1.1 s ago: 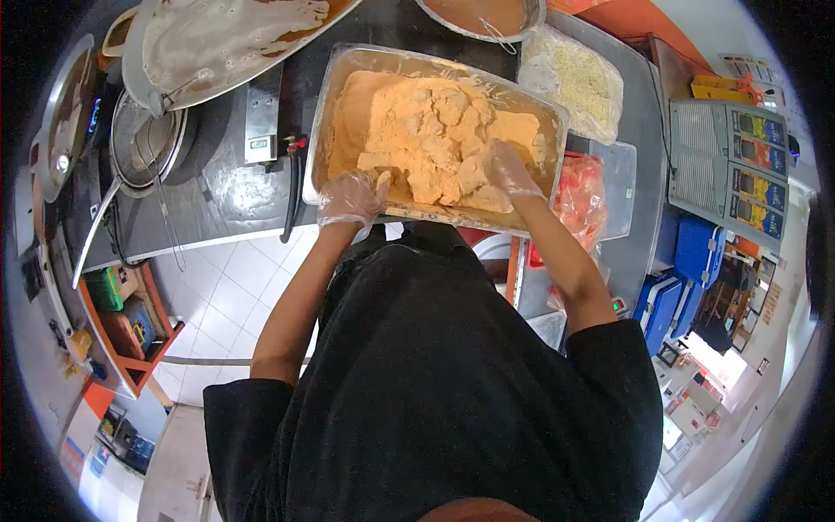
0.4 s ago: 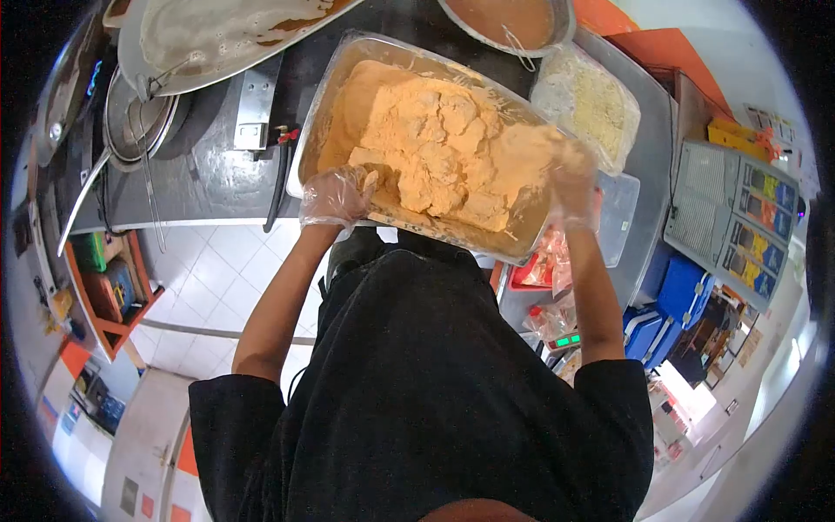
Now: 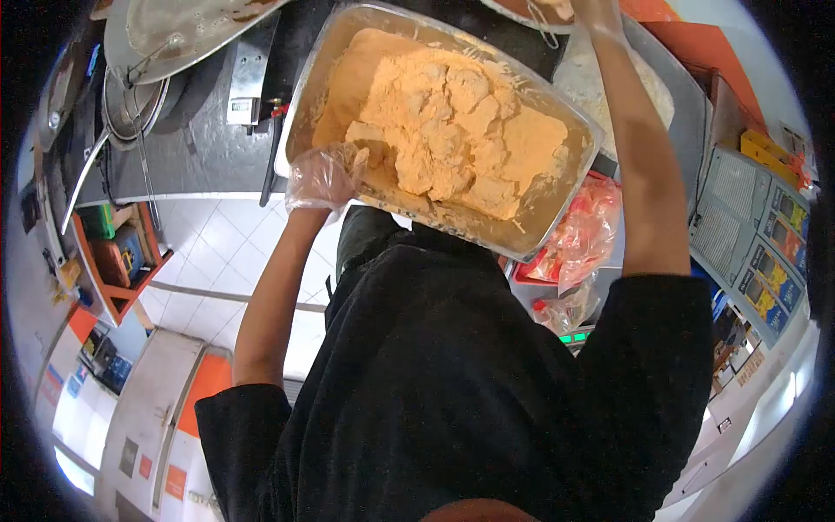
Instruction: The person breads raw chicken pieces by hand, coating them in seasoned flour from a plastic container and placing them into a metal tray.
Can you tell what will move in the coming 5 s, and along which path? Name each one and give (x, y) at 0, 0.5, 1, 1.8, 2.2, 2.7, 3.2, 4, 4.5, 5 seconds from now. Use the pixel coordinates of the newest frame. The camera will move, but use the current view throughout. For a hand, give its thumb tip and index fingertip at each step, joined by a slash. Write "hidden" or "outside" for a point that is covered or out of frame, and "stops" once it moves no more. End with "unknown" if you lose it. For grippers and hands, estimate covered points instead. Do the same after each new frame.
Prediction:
flour-coated chicken piece: (493, 196) (493, 196) (493, 196) (493, 196) (493, 196) (528, 190) (577, 6) hidden hidden hidden
flour-coated chicken piece: (367, 136) (367, 136) (367, 136) (367, 136) (367, 136) (367, 136) (367, 136) (367, 136) (345, 110) (363, 108)
flour-coated chicken piece: hidden hidden hidden hidden hidden hidden hidden (454, 125) (476, 122) (466, 140)
left hand: (363, 157)/(345, 151) (366, 155)/(340, 154) (364, 151)/(341, 149) (369, 158)/(343, 155) (373, 161)/(348, 160) (374, 153)/(353, 152) (366, 158)/(342, 155) (370, 145)/(346, 138) (352, 134)/(351, 129) (362, 120)/(353, 98)
right hand: outside (526, 175)/(529, 172) (504, 176)/(495, 166) (522, 191)/(519, 173) (534, 183)/(538, 173) (549, 178)/(546, 169) (593, 6)/(604, 13) (444, 136)/(450, 121) (478, 141)/(484, 135) (470, 154)/(472, 149)

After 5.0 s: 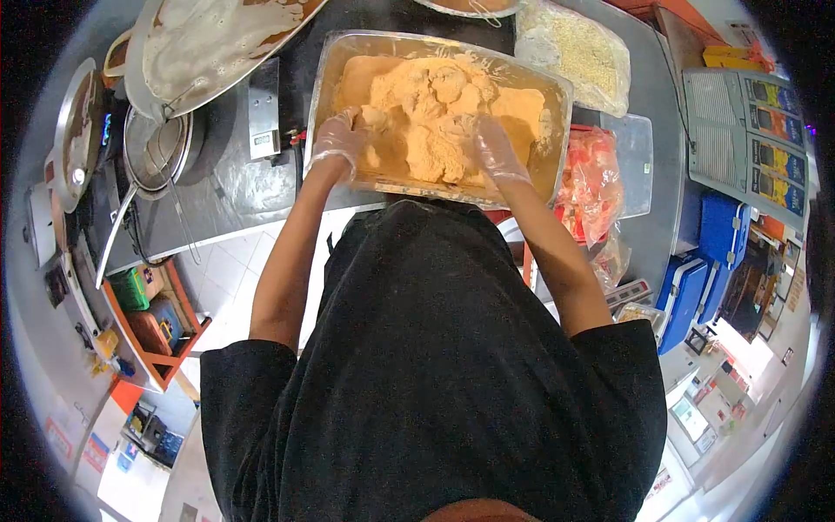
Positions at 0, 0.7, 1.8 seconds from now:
flour-coated chicken piece: (370, 120) (433, 136) hidden
left hand: (372, 129)/(359, 116) (422, 118)/(433, 124) unknown
right hand: (470, 139)/(471, 134) (460, 144)/(452, 122) unknown

